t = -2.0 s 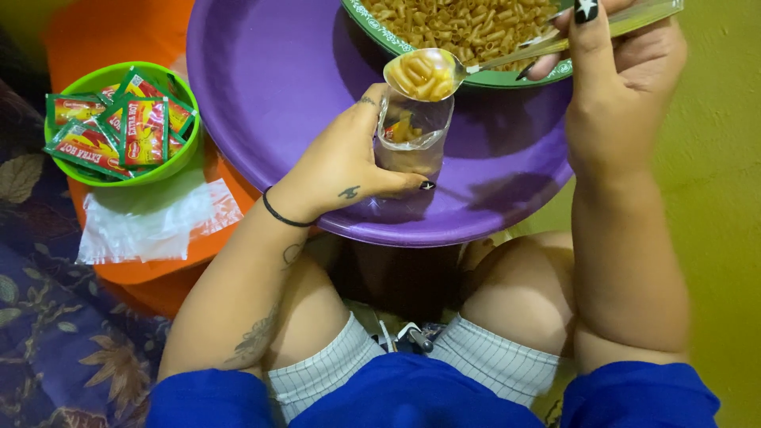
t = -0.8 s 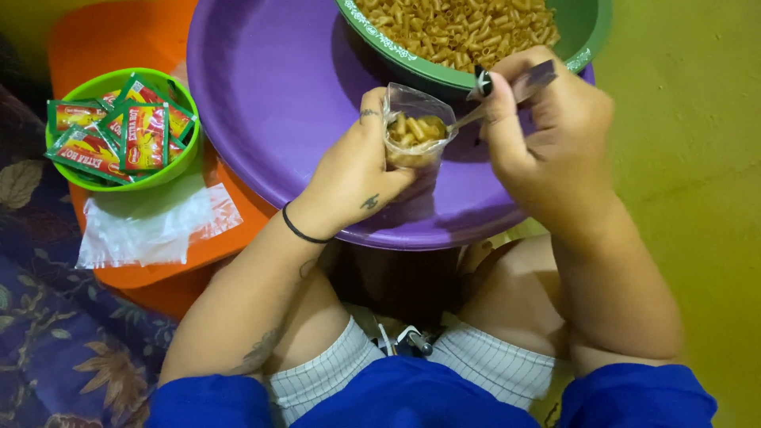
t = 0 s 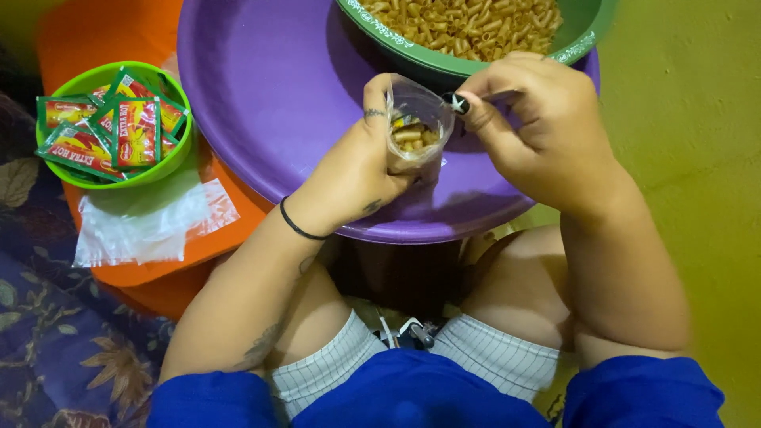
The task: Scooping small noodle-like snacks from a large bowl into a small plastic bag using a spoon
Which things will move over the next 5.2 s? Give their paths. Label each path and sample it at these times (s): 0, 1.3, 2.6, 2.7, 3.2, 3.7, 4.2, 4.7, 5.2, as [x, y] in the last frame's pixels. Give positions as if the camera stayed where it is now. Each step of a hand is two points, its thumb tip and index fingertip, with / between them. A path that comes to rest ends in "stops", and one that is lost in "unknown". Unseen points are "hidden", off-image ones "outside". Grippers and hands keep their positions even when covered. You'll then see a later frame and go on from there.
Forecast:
metal spoon: [458, 112] [451, 106] [440, 129] [438, 132] [481, 96] [484, 96] [477, 102] [478, 102] [463, 108]
left hand: [430, 176]/[409, 89] [425, 154]/[394, 86] [430, 174]/[408, 92] [434, 178]/[409, 91] [397, 172]/[396, 85] [438, 171]/[413, 107] [418, 161]/[400, 88] [430, 167]/[410, 113] [421, 187]/[412, 99]
right hand: [462, 94]/[465, 108] [474, 92]/[481, 99] [446, 124]/[460, 122] [437, 127]/[447, 132] [493, 63]/[492, 101] [504, 85]/[508, 94] [484, 106]/[478, 105] [502, 94]/[498, 98] [459, 105]/[460, 115]

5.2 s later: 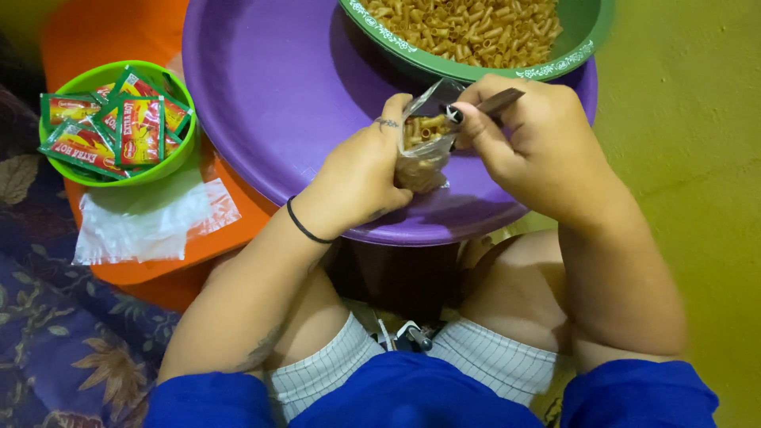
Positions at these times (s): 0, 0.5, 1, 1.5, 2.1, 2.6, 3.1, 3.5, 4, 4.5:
metal spoon: [464, 114] [487, 98] [432, 126] [473, 106] [456, 120] [469, 108] [431, 141] [415, 150] [456, 116] [475, 105]
small clear plastic bag with snacks: [424, 140] [424, 126] [414, 126] [419, 123] [418, 126] [417, 124] [414, 123] [410, 127] [418, 134] [420, 125]
left hand: [421, 191]/[413, 105] [411, 170]/[389, 92] [404, 173]/[395, 100] [420, 166]/[396, 89] [432, 178]/[399, 94] [421, 168]/[392, 87] [426, 171]/[390, 83] [405, 175]/[399, 96] [423, 177]/[381, 75] [431, 168]/[386, 69]
right hand: [461, 111]/[461, 121] [502, 86]/[488, 95] [439, 127]/[445, 129] [489, 78]/[482, 96] [459, 109]/[463, 112] [478, 83]/[473, 102] [422, 146]/[444, 142] [409, 141]/[432, 144] [460, 89]/[464, 103] [484, 88]/[487, 95]

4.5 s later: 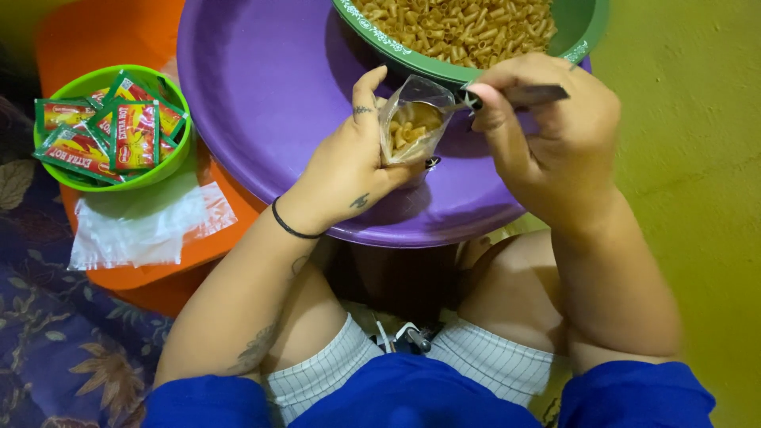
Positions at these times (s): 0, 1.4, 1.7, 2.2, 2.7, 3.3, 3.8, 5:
metal spoon: [468, 105] [461, 112] [448, 135] [437, 129] [475, 93] [427, 133] [421, 145] [467, 104]
small clear plastic bag with snacks: [415, 125] [411, 137] [413, 132] [413, 146] [407, 127] [403, 129] [411, 128] [410, 132]
left hand: [426, 168]/[381, 69] [413, 164]/[396, 82] [424, 162]/[399, 88] [408, 183]/[395, 101] [407, 160]/[386, 85] [416, 196]/[399, 85] [405, 171]/[403, 90] [424, 177]/[395, 94]
right hand: [477, 88]/[481, 95] [476, 96]/[476, 107] [450, 127]/[459, 121] [436, 120]/[441, 131] [496, 53]/[482, 91] [425, 137]/[443, 133] [420, 146]/[441, 151] [476, 72]/[477, 105]

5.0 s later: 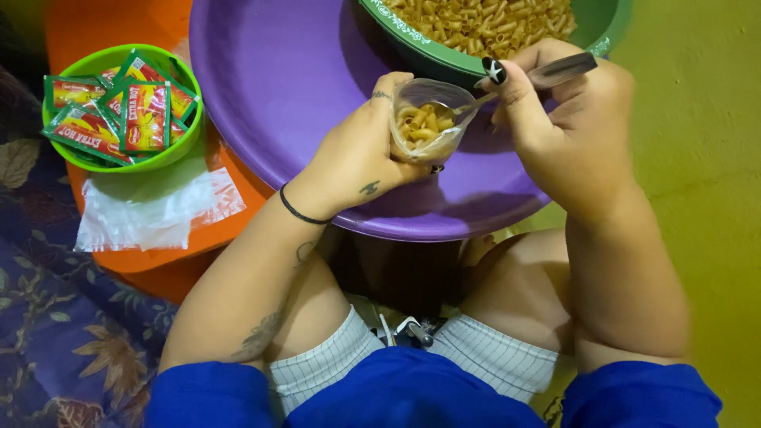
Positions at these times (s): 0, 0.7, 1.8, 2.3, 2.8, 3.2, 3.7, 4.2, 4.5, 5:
metal spoon: [490, 96] [451, 128] [485, 96] [442, 135] [463, 105] [498, 92] [450, 131] [478, 94] [519, 68] [531, 31]
left hand: [439, 170]/[413, 84] [424, 186]/[423, 87] [441, 161]/[417, 76] [450, 158]/[425, 92] [430, 173]/[420, 90] [441, 162]/[410, 78] [423, 182]/[415, 97] [436, 165]/[418, 92] [426, 150]/[417, 81] [434, 175]/[416, 81]
right hand: [501, 63]/[499, 97] [453, 127]/[467, 121] [501, 84]/[499, 95] [441, 132]/[464, 130] [469, 90]/[471, 111] [520, 51]/[507, 88] [448, 132]/[472, 119] [488, 62]/[488, 87] [537, 44]/[534, 67] [552, 15]/[547, 21]

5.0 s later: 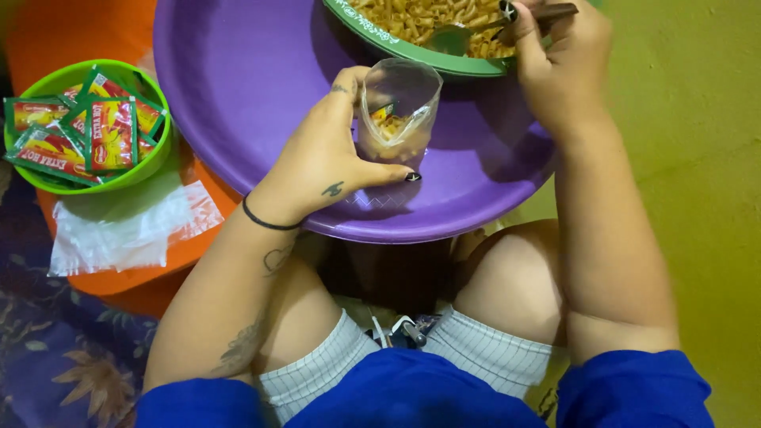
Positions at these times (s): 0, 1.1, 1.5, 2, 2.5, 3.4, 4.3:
metal spoon: [499, 23] [533, 11] [491, 28] [519, 20] [524, 11] [435, 126] [469, 85]
left hand: [410, 175]/[384, 81] [406, 175]/[381, 86] [405, 174]/[381, 85] [406, 175]/[380, 85] [413, 166]/[379, 88] stops
right hand: [518, 6]/[514, 13] outside/[557, 40] [500, 10]/[498, 17] outside/[552, 2] outside/[569, 27] [421, 125]/[442, 115] [480, 61]/[485, 77]

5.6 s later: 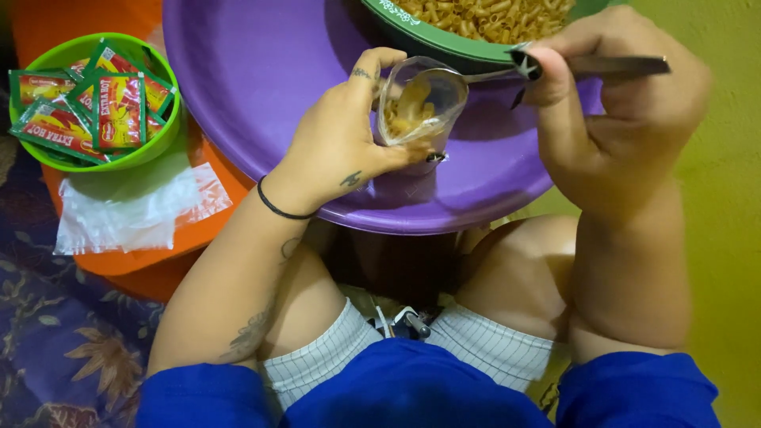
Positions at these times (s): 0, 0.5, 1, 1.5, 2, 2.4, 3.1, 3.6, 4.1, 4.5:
metal spoon: [514, 73] [440, 127] [453, 129] [448, 121] [480, 76] [492, 79] [491, 101] [472, 114] [466, 98] [482, 79]
small clear plastic bag with snacks: [420, 113] [421, 113] [418, 134] [427, 114] [423, 115] [427, 119] [429, 115] [425, 115] [429, 122] [424, 114]
left hand: [434, 155]/[402, 63] [414, 165]/[408, 73] [451, 161]/[408, 82] [436, 157]/[404, 83] [424, 143]/[408, 77] [428, 173]/[414, 87] [437, 152]/[414, 101] [406, 152]/[410, 64] [426, 170]/[407, 65] [417, 153]/[407, 68]
right hand: [544, 47]/[540, 62] [431, 121]/[475, 140] [452, 121]/[472, 120] [442, 113]/[479, 129] [492, 35]/[486, 64] [505, 71]/[505, 73] [491, 98]/[508, 99] [466, 113]/[486, 110] [461, 87]/[475, 94] [483, 60]/[492, 79]

